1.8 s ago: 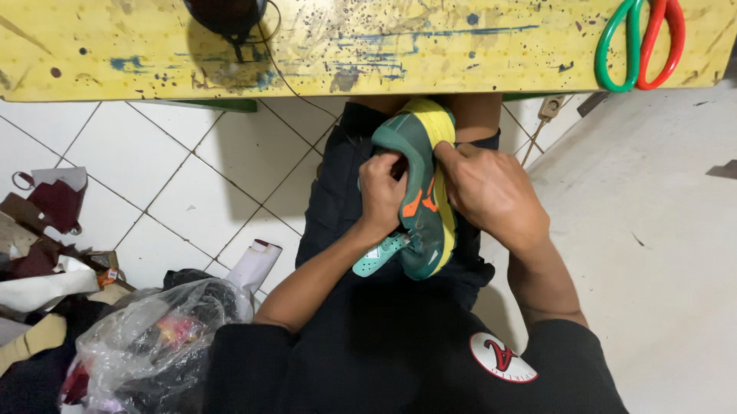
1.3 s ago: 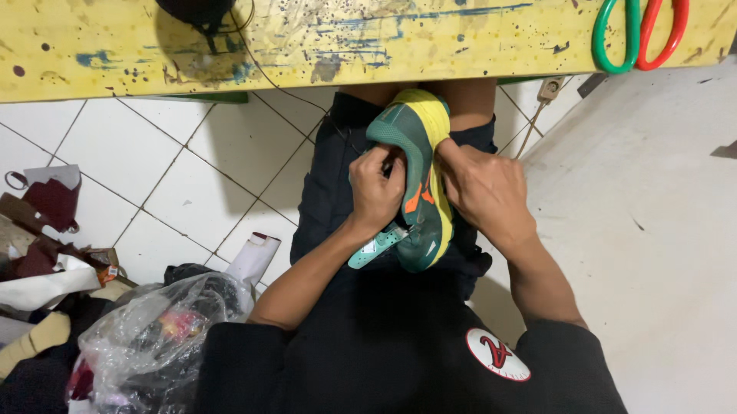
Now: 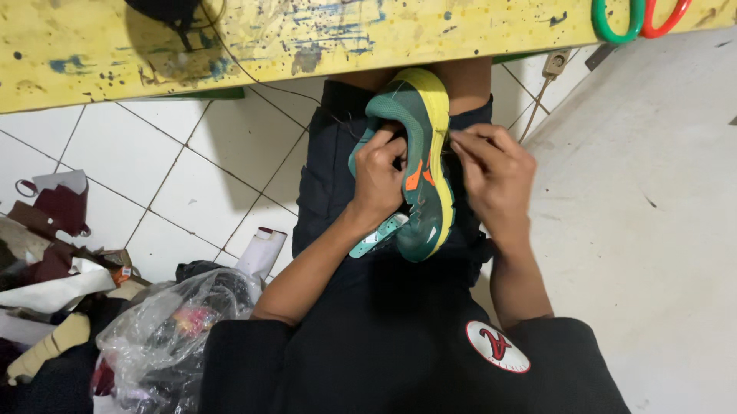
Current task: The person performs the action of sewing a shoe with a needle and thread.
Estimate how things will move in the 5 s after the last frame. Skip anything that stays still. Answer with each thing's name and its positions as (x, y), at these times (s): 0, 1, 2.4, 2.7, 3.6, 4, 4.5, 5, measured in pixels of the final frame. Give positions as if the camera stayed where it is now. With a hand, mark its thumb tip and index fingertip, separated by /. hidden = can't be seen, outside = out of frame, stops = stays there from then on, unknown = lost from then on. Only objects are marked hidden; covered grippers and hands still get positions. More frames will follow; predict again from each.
green and yellow sneaker: (423, 166) (416, 164) (400, 159) stops
needle with yellow thread: (448, 135) (516, 164) hidden (465, 161) (462, 164) (496, 128) (436, 152) (428, 135)
left hand: (419, 155)/(400, 167) (376, 125)/(386, 138) (404, 156)/(391, 139) (404, 157)/(393, 151) (396, 158)/(388, 171) (395, 150)/(391, 157) (405, 147)/(398, 149) (397, 151)/(389, 153)
right hand: (456, 140)/(451, 134) (564, 162)/(562, 185) (407, 177)/(414, 129) (407, 182)/(436, 181) (422, 165)/(447, 201) (505, 131)/(514, 120) (437, 159)/(432, 149) (435, 145)/(428, 135)

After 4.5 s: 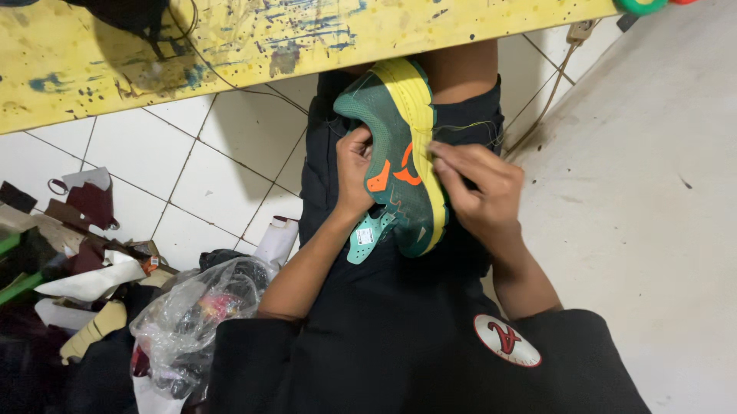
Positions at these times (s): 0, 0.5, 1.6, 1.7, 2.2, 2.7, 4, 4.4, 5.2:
green and yellow sneaker: (402, 159) (400, 159) (414, 155) (414, 155) (421, 160) stops
needle with yellow thread: (430, 151) (421, 133) (422, 127) (422, 126) (427, 124) hidden hidden hidden hidden
left hand: (402, 142)/(395, 144) (395, 145)/(387, 148) (407, 142)/(403, 132) (407, 141)/(405, 132) (409, 137)/(406, 128) (374, 131)/(379, 133) (413, 133)/(410, 128) (400, 128)/(404, 124) (399, 130)/(407, 126)
right hand: (432, 159)/(425, 148) (429, 142)/(421, 133) (431, 130)/(427, 128) (433, 128)/(432, 131) (433, 130)/(434, 126) (448, 132)/(443, 135) (430, 132)/(440, 134) (446, 126)/(450, 129) (447, 130)/(449, 131)

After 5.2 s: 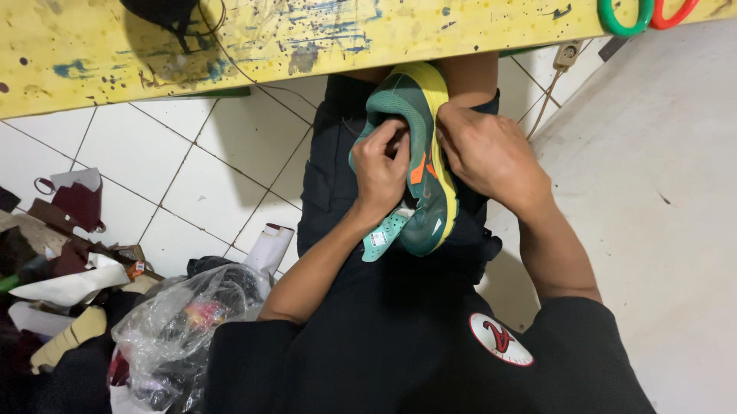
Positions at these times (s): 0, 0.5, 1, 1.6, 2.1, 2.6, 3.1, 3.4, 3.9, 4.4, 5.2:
needle with yellow thread: hidden (451, 131) (453, 129) (456, 142) (451, 138) (437, 120) (519, 159) (634, 191) (445, 146) (484, 142) (507, 147)
left hand: (404, 132)/(412, 129) (413, 137)/(411, 131) (419, 144)/(401, 159) (424, 146)/(405, 159) (425, 145)/(403, 157) (428, 152)/(415, 157) (379, 125)/(379, 154) (378, 124)/(394, 112) (421, 145)/(411, 142) (426, 150)/(414, 137) (410, 139)/(413, 141)
right hand: (451, 133)/(453, 134) (457, 131)/(480, 150) (461, 129)/(453, 134) (463, 145)/(463, 152) (453, 148)/(450, 147) (438, 120)/(435, 119) (549, 184)/(544, 188) (718, 168)/(699, 191) (445, 146)/(450, 159) (410, 166)/(443, 157) (541, 115)/(562, 123)

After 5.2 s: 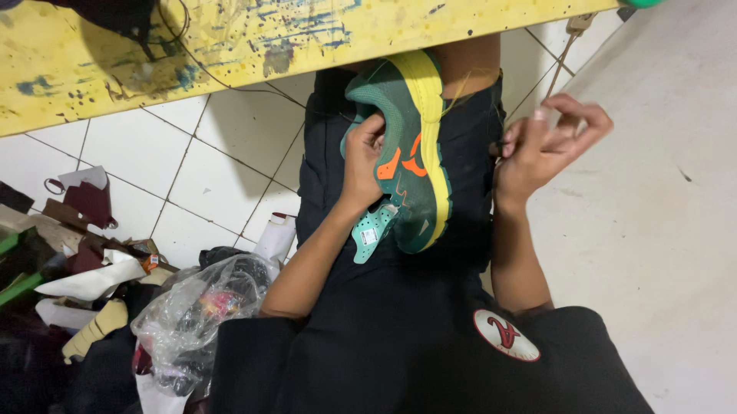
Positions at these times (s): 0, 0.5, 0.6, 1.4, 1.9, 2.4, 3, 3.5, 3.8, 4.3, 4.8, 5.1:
green and yellow sneaker: (410, 152) (411, 152) (410, 152) (414, 149) (415, 149) (418, 155) (413, 154) (416, 155) (417, 153) (415, 155) (421, 156) (427, 157)
needle with yellow thread: (507, 140) (432, 130) (431, 131) (433, 125) (428, 118) (433, 124) (428, 125) (431, 117) (430, 121) (430, 120) (436, 128) (468, 125)
left hand: (404, 133)/(407, 136) (404, 137)/(400, 132) (406, 137)/(403, 131) (413, 131)/(413, 122) (408, 125)/(413, 114) (377, 122)/(384, 122) (418, 134)/(410, 131) (397, 125)/(397, 124) (412, 129)/(411, 131) (418, 138)/(411, 131) (406, 131)/(408, 131) (411, 129)/(408, 129)
right hand: (544, 105)/(566, 113) (445, 146)/(436, 132) (444, 144)/(435, 128) (444, 133)/(431, 124) (430, 127)/(436, 124) (443, 131)/(451, 130) (429, 130)/(441, 126) (432, 128)/(444, 123) (436, 131)/(445, 132) (432, 130)/(447, 130) (436, 135)/(454, 145) (484, 126)/(507, 115)

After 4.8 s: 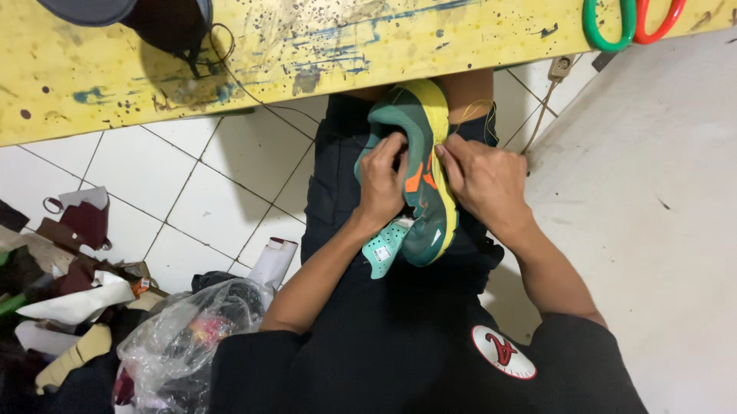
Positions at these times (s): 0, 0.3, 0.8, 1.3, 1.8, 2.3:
needle with yellow thread: (439, 146) (467, 145) (454, 151) (520, 170) (440, 136) (436, 139)
left hand: (411, 149)/(413, 150) (416, 148)/(413, 148) (416, 159)/(390, 181) (430, 169)/(421, 159) (429, 171)/(419, 166) (401, 151)/(407, 167)
right hand: (440, 152)/(455, 162) (482, 146)/(502, 137) (457, 156)/(456, 157) (479, 165)/(524, 99) (440, 143)/(439, 137) (439, 135)/(436, 137)

